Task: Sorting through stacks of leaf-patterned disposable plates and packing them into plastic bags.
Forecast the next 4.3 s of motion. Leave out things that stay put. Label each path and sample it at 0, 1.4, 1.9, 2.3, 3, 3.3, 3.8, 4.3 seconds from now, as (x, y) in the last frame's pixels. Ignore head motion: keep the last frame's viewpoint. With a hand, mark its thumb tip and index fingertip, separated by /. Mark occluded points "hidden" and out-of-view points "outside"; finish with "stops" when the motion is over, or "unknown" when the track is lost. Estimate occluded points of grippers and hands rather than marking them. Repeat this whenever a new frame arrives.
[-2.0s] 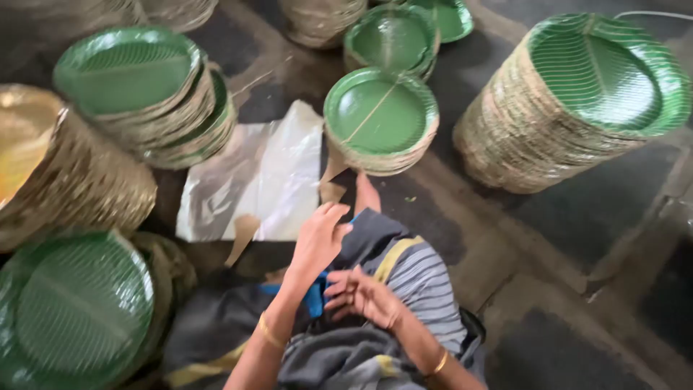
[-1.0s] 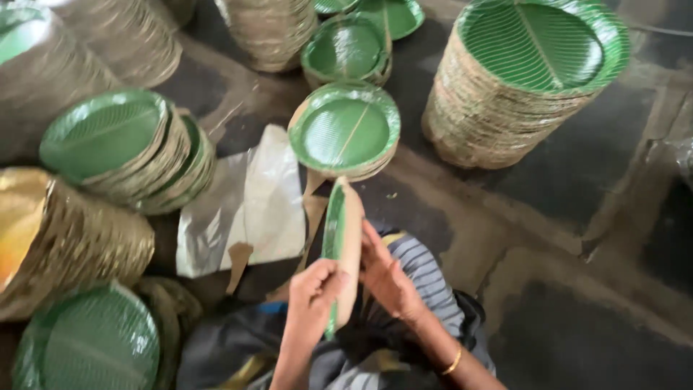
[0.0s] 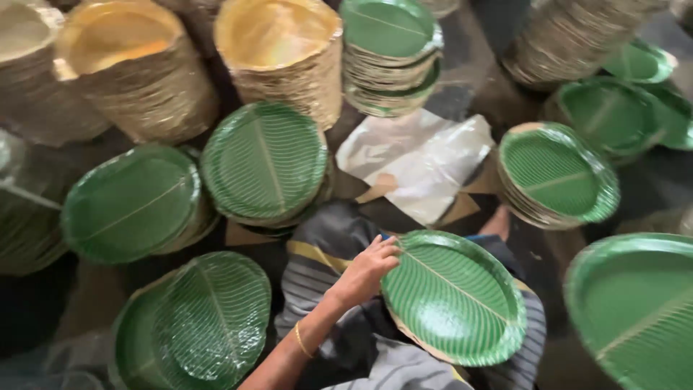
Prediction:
bundle of green leaf-patterned plates: (453, 297) (463, 280) (460, 289) (433, 278) (442, 284) (448, 296) (446, 290) (424, 302)
green leaf-patterned plate: hidden (456, 271) (400, 180) (265, 150) stops
left hand: (386, 272)/(394, 267) (486, 362)/(484, 345) (390, 270)/(379, 266) (346, 230)/(331, 201) (432, 226)/(425, 218) (446, 225)/(445, 220) (530, 212)/(539, 204) (485, 319)/(482, 314)
right hand: (617, 366)/(626, 335) (528, 316)/(523, 297) (509, 333)/(552, 284) (492, 324)/(485, 306) (482, 349)/(497, 315) (500, 355)/(532, 317) (470, 344)/(480, 321) (504, 320)/(483, 307)

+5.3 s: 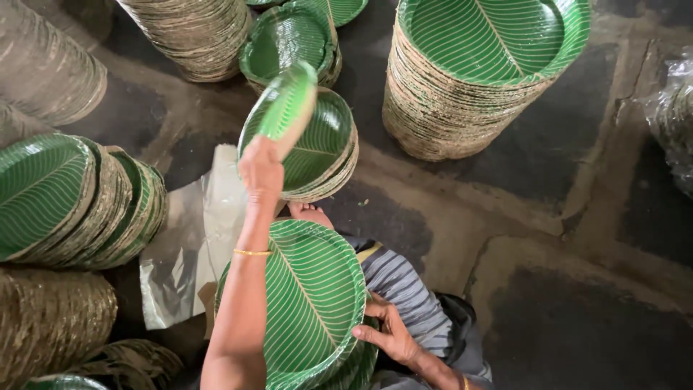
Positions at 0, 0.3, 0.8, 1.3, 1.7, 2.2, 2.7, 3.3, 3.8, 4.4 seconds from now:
bundle of green leaf-patterned plates: (298, 301) (297, 306) (297, 301) (297, 299) (301, 303) (296, 305) (302, 366) (285, 322) outside outside
small bunch of green leaf-patterned plates: (286, 110) (268, 157) (306, 130) (291, 121) (208, 96) (279, 133) (279, 286) (267, 329) outside outside
left hand: (275, 154)/(278, 154) (299, 184)/(298, 175) (321, 187)/(322, 180) (284, 164)/(286, 162) (235, 142)/(242, 128) (297, 183)/(302, 180) (330, 352)/(331, 328) outside/(334, 386) outside/(234, 386) outside
right hand: (354, 333)/(344, 314) (352, 335)/(342, 318) (352, 333)/(343, 313) (354, 334)/(345, 313) (355, 336)/(345, 318) (354, 338)/(345, 318) (369, 310)/(361, 310) (376, 295)/(371, 294) outside/(240, 353) outside/(216, 382)

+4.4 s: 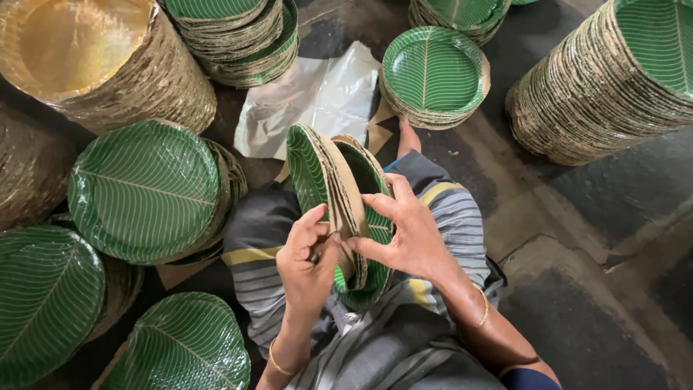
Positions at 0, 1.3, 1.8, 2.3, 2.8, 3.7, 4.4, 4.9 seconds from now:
bundle of green leaf-patterned plates: (340, 213) (338, 213) (342, 214) (343, 217) (343, 215) (344, 215) (324, 210) (381, 209)
small bunch of green leaf-patterned plates: (325, 204) (323, 204) (327, 208) (328, 210) (329, 208) (331, 207) (306, 193) hidden
left hand: (336, 237)/(324, 210) (337, 242)/(329, 215) (330, 244)/(320, 219) (331, 244)/(322, 220) (332, 243)/(324, 216) (320, 246)/(328, 229) (332, 250)/(333, 238) (408, 298)/(418, 243)
right hand: (353, 245)/(360, 194) (354, 252)/(357, 201) (355, 250)/(365, 200) (356, 251)/(365, 202) (358, 249)/(365, 201) (358, 248)/(368, 200) (356, 225)/(352, 174) (435, 216)/(446, 176)

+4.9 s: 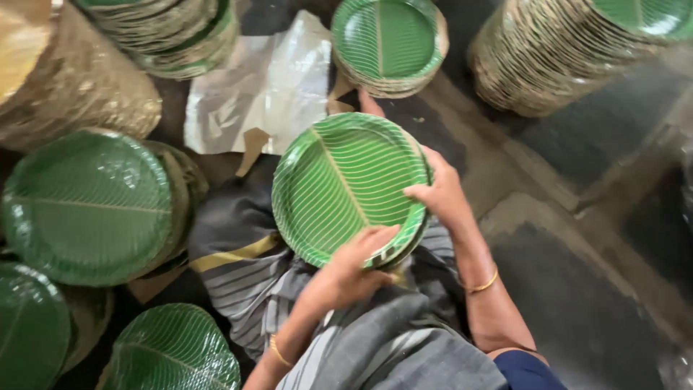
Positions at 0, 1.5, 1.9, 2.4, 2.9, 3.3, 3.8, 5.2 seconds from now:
bundle of green leaf-patterned plates: (351, 191) (452, 201) (450, 196) (448, 195) (446, 202) (440, 203) stops
clear plastic bag: hidden (272, 86) (272, 86) (273, 86) (288, 70) (378, 171) (382, 192) (383, 187)
left hand: (389, 280)/(392, 223) (312, 139)/(310, 134) (321, 142)/(315, 132) (304, 123)/(305, 121) (299, 109)/(300, 122) (414, 251)/(410, 244) (417, 268)/(412, 255) (409, 249)/(404, 241)
right hand: (408, 190)/(414, 146) (395, 201)/(415, 157) (393, 197)/(412, 154) (390, 196)/(409, 154) (389, 201)/(408, 159) (423, 197)/(417, 187) (435, 199)/(437, 207) (428, 208)/(423, 210)

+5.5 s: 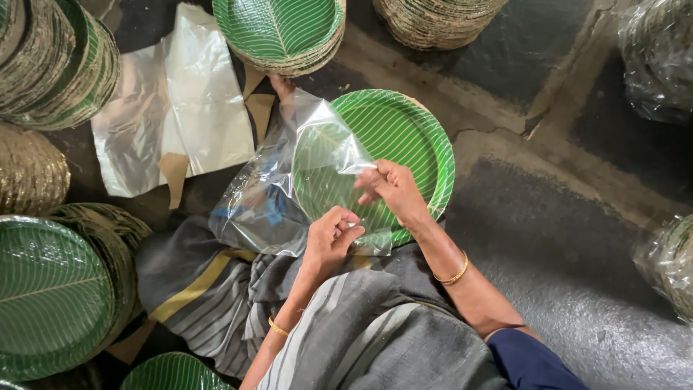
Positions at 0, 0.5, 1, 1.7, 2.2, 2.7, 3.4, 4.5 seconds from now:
bundle of green leaf-patterned plates: (374, 167) (374, 167) (374, 167) (374, 167) (374, 167) (374, 167) (374, 167) (407, 162)
clear plastic bag: (300, 182) (297, 182) (295, 182) (320, 194) (342, 170) (328, 20) (333, 89) (419, 142)
left hand: (360, 230)/(354, 223) (358, 232)/(352, 225) (359, 208)/(352, 207) (330, 186)/(321, 171) (261, 220)/(270, 214) (229, 123)/(229, 106) (289, 151)/(295, 146) (333, 184)/(331, 187)
right hand: (362, 175)/(362, 180) (359, 179)/(371, 185) (346, 197)/(355, 205) (338, 219)/(340, 146) (404, 155)/(388, 150) (438, 58)/(441, 60) (434, 111)/(425, 104) (494, 164)/(496, 159)

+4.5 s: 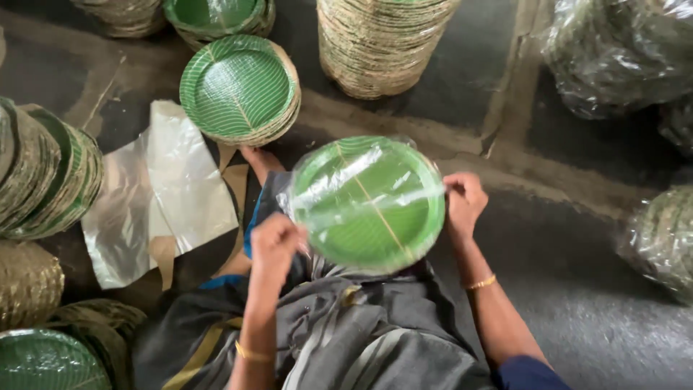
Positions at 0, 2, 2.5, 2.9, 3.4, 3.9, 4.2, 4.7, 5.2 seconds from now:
green leaf-patterned plate: (45, 364) (45, 364) (45, 364) (45, 364) (45, 364) (45, 364) (45, 364) (37, 382) (36, 379)
green leaf-patterned plate: (238, 89) (238, 89) (238, 89) (242, 80) (206, 138) (279, 202) (293, 173) (304, 211) hidden
green leaf-patterned plate: hidden hidden hidden hidden hidden hidden (315, 181) (333, 145) (302, 212)
left hand: (303, 238)/(301, 242) (219, 254)/(215, 272) (265, 139)/(255, 120) (258, 116)/(258, 115) (123, 170)/(130, 177) (290, 233)/(286, 228) (298, 252)/(274, 253) (100, 368)/(86, 370) outside
right hand: (451, 187)/(451, 182) (424, 160)/(416, 158) (299, 234)/(285, 244) (299, 236)/(282, 241) (315, 213)/(286, 223) (268, 221)/(259, 162) (319, 180)/(304, 139) (378, 169)/(361, 147) (352, 208)/(330, 185)

